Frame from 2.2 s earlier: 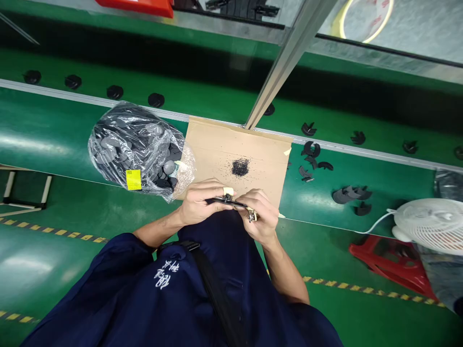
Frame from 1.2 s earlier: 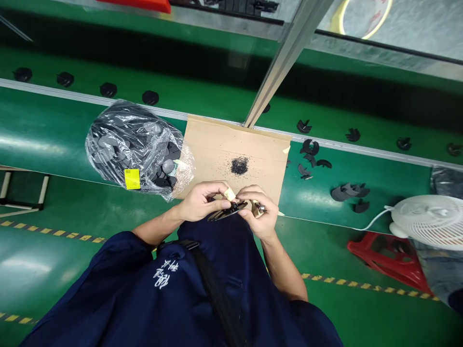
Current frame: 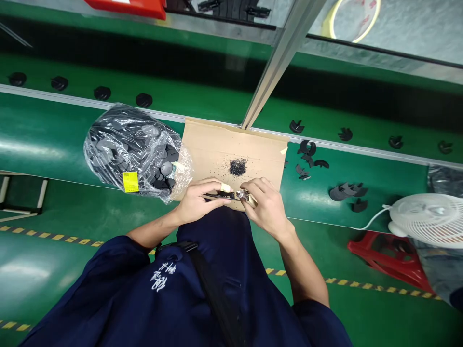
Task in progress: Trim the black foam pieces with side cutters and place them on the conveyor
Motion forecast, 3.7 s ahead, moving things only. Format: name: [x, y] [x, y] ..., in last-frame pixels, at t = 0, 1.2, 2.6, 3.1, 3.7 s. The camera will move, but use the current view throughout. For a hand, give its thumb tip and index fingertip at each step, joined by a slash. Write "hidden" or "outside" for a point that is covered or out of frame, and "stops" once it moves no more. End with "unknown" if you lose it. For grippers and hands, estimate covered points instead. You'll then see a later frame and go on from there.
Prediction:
left hand: [232, 200]/[232, 192] [232, 191]/[238, 183] [225, 195]/[229, 188] [226, 197]/[230, 190] [230, 198]/[234, 190]
right hand: [241, 192]/[236, 191] [248, 184]/[246, 188] [240, 191]/[237, 190] [242, 192]/[241, 192] [249, 189]/[245, 193]

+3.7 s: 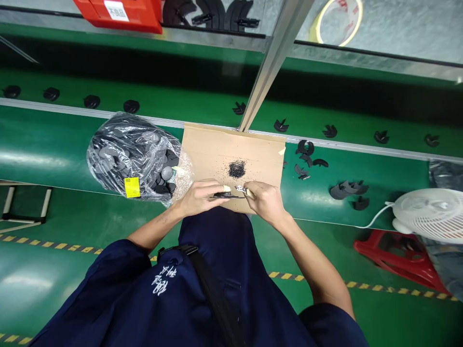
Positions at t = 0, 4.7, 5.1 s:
side cutters with pale yellow handles: [247, 192] [266, 183] [266, 183]
round black foam piece: [226, 195] [175, 167] [191, 127]
left hand: [229, 199]/[232, 191] [191, 157]/[189, 159] [198, 126]/[196, 121]

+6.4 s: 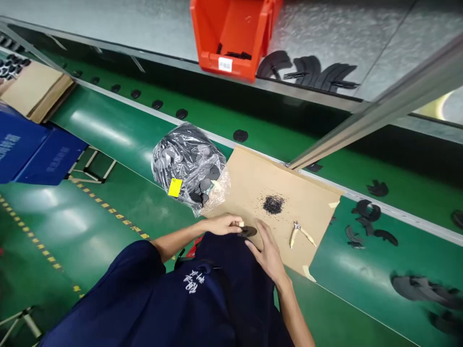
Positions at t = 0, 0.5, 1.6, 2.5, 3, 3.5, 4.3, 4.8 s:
black foam piece with stem: [247, 231] [257, 231] [253, 243] [251, 266] [247, 272] [244, 273] [250, 273] [244, 239]
left hand: [239, 229]/[238, 231] [204, 185]/[208, 181] [251, 234]/[260, 220] [256, 277]/[266, 260] [256, 280]/[264, 269] [246, 295]/[261, 272] [260, 272]/[257, 269] [249, 236]/[249, 228]
right hand: [250, 239]/[251, 227] [253, 231]/[255, 223] [253, 237]/[256, 239] [255, 268]/[250, 259] [256, 276]/[247, 262] [253, 275]/[247, 267] [257, 273]/[258, 271] [285, 239]/[301, 231]

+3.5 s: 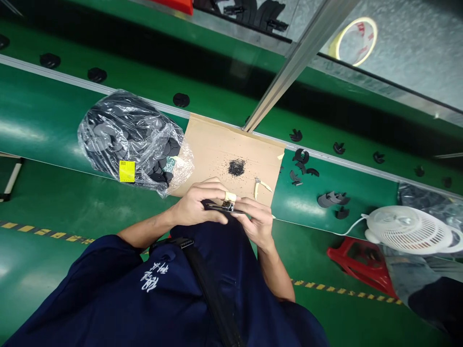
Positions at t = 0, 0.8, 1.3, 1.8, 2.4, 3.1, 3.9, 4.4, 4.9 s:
side cutters with pale yellow handles: [260, 185] [260, 185] [259, 186] [254, 180] [246, 189] [248, 178] [260, 193] [250, 196] [250, 198]
black foam piece with stem: [223, 207] [225, 210] [209, 189] [215, 188] [217, 188] [222, 178] [226, 190] [224, 195] [225, 197]
left hand: [228, 220]/[237, 202] [237, 203]/[234, 206] [222, 186]/[221, 182] [229, 185]/[227, 179] [235, 179]/[233, 176] [233, 174]/[240, 167] [231, 189]/[234, 184] [229, 195]/[231, 188] [230, 195]/[232, 188]
right hand: [231, 210]/[225, 206] [234, 207]/[235, 207] [252, 189]/[263, 180] [254, 181]/[249, 173] [244, 187]/[241, 176] [244, 177]/[247, 168] [254, 191]/[246, 182] [251, 193]/[241, 185] [248, 194]/[243, 186]

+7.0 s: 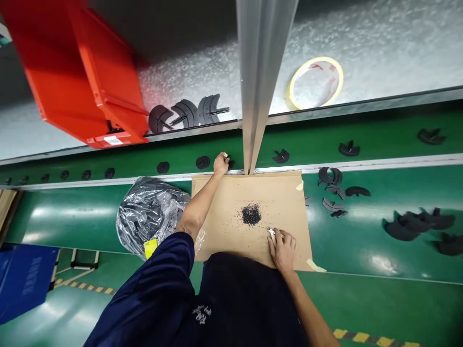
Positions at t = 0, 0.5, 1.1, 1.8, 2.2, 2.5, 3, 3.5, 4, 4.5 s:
black foam piece with stem: [229, 161] [233, 252] [240, 261] [238, 260] [236, 261] [237, 268] [229, 280] [229, 282] [230, 281] [225, 295]
half-round black foam cover: hidden hidden hidden hidden [181, 229] [199, 237] [219, 271] [220, 273] [223, 275] hidden
left hand: [229, 158]/[230, 158] [229, 245]/[229, 245] [175, 202]/[166, 194] [186, 226]/[185, 221] [185, 226]/[186, 227] [199, 233]/[202, 231] [223, 274]/[226, 257] [221, 277]/[225, 259] [223, 281]/[224, 257] [219, 313]/[225, 291]
right hand: [271, 237]/[272, 227] [227, 246]/[228, 244] [232, 262]/[237, 252] [230, 259]/[234, 252] [228, 262]/[233, 255] [228, 268]/[234, 260] [222, 287]/[230, 276] [221, 287]/[228, 277] [224, 284]/[229, 277] [225, 303]/[221, 296]

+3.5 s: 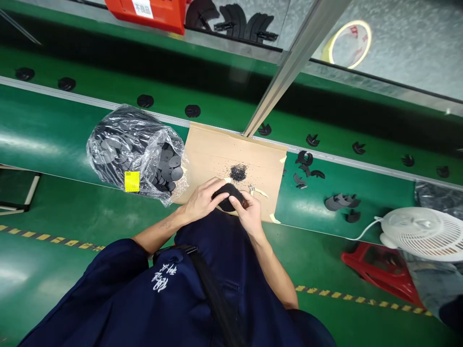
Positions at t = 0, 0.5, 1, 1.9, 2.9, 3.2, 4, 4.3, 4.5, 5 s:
side cutters with pale yellow handles: [257, 191] [257, 191] [257, 191] [257, 191] [253, 189] [251, 194] [251, 183] [256, 185] [254, 189] [249, 210]
black foam piece with stem: [229, 200] [231, 198] [232, 200] [228, 208] [220, 192] [224, 188] [227, 182] [230, 179] [230, 185] [233, 195]
left hand: [227, 192]/[232, 182] [230, 192]/[231, 180] [233, 203]/[238, 191] [235, 218]/[238, 203] [231, 193]/[230, 188] [233, 191]/[233, 186] [235, 184]/[238, 176] [236, 182]/[238, 174] [235, 184]/[233, 179] [230, 192]/[240, 190]
right hand: [229, 195]/[229, 196] [232, 194]/[232, 196] [234, 202]/[229, 200] [230, 210]/[225, 207] [251, 191]/[245, 185] [245, 197]/[242, 189] [244, 185]/[248, 177] [249, 185]/[253, 175] [243, 189]/[246, 179] [241, 203]/[237, 194]

